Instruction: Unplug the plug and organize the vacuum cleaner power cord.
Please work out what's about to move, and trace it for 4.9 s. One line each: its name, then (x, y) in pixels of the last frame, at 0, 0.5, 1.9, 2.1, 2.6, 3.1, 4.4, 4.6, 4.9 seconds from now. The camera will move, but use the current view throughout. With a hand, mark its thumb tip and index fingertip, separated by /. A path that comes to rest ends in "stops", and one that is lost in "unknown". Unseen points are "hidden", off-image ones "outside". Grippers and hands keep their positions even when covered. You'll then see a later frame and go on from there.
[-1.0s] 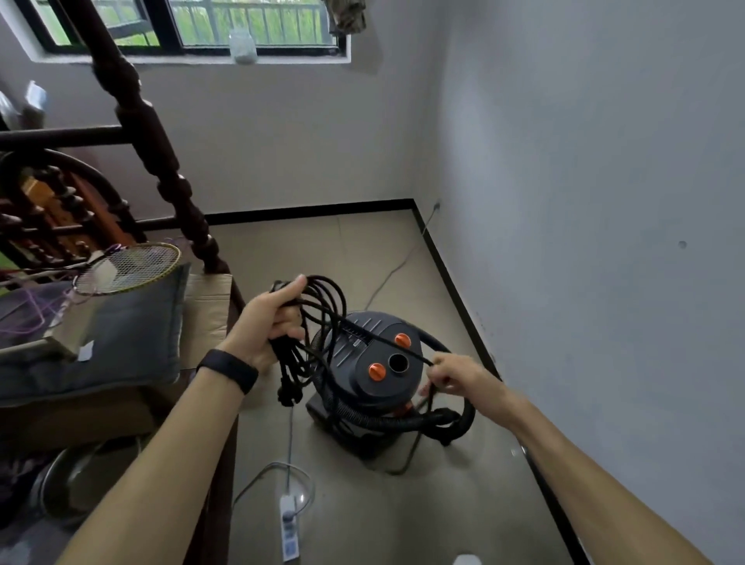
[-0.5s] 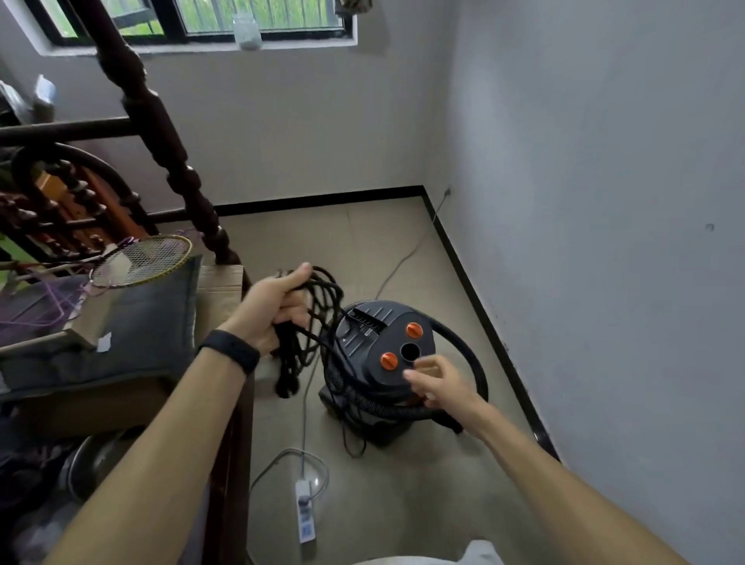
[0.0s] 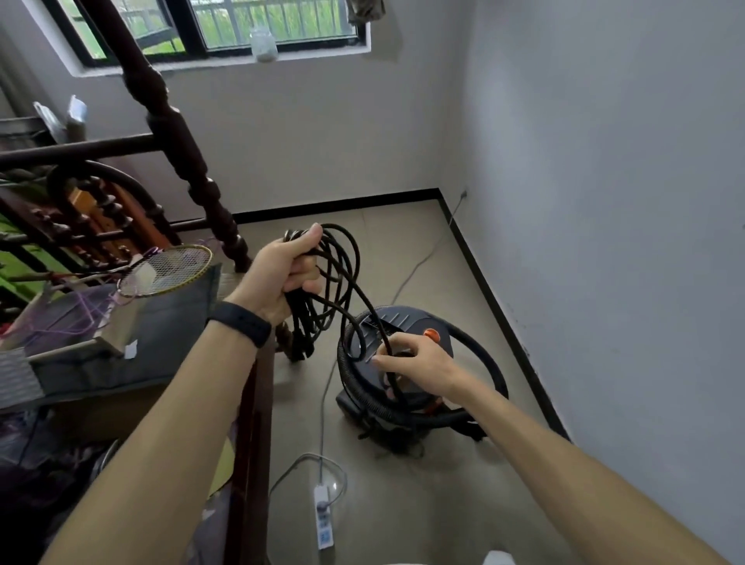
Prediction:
black coiled power cord: (321, 283) (305, 278) (347, 344) (373, 328) (420, 309) (393, 327) (368, 328) (370, 330) (392, 302)
gray canister vacuum cleaner with hose: (396, 367) (396, 367) (396, 367) (396, 367) (396, 367) (396, 367) (405, 366) (406, 367) (424, 339)
left hand: (320, 228)/(308, 246) (288, 224)/(283, 237) (355, 287)/(336, 315) (365, 272)/(360, 293) (420, 278)/(404, 286) (386, 327)/(374, 337) (367, 341)/(338, 323) (365, 340)/(340, 323) (383, 311)/(360, 297)
right hand: (372, 356)/(376, 358) (446, 378)/(452, 398) (461, 372)/(474, 389) (448, 345)/(446, 372) (421, 305)/(427, 311) (403, 329)/(414, 325) (373, 331)/(382, 327) (374, 333)/(383, 325) (401, 304)/(405, 302)

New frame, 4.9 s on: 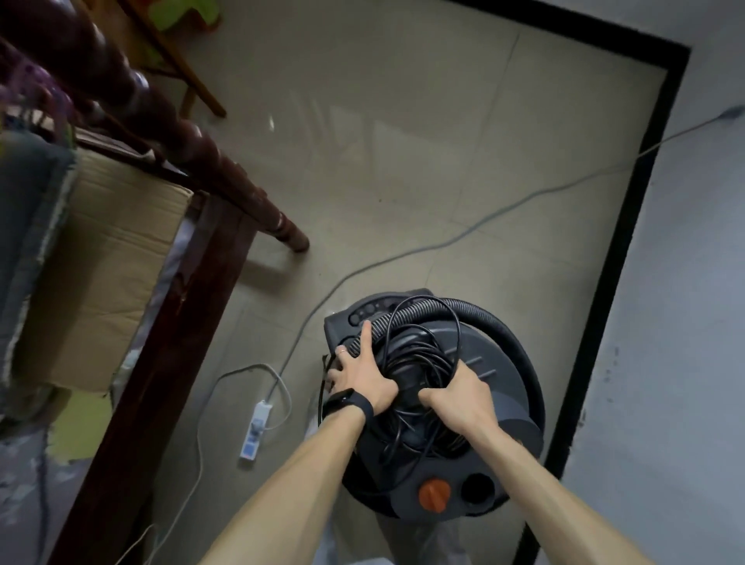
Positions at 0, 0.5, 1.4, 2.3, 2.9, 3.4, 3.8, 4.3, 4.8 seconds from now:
black coiled power cord: (412, 373) (470, 189) (410, 1) outside outside outside outside outside outside
gray canister vacuum cleaner with hose: (440, 414) (512, 269) (445, 84) (407, 35) outside outside outside outside outside
left hand: (385, 387)/(367, 321) (438, 198)/(419, 146) (427, 19)/outside outside outside outside outside outside outside
right hand: (423, 397)/(437, 380) (484, 201)/(494, 188) (416, 14)/(433, 9) outside outside outside outside outside outside

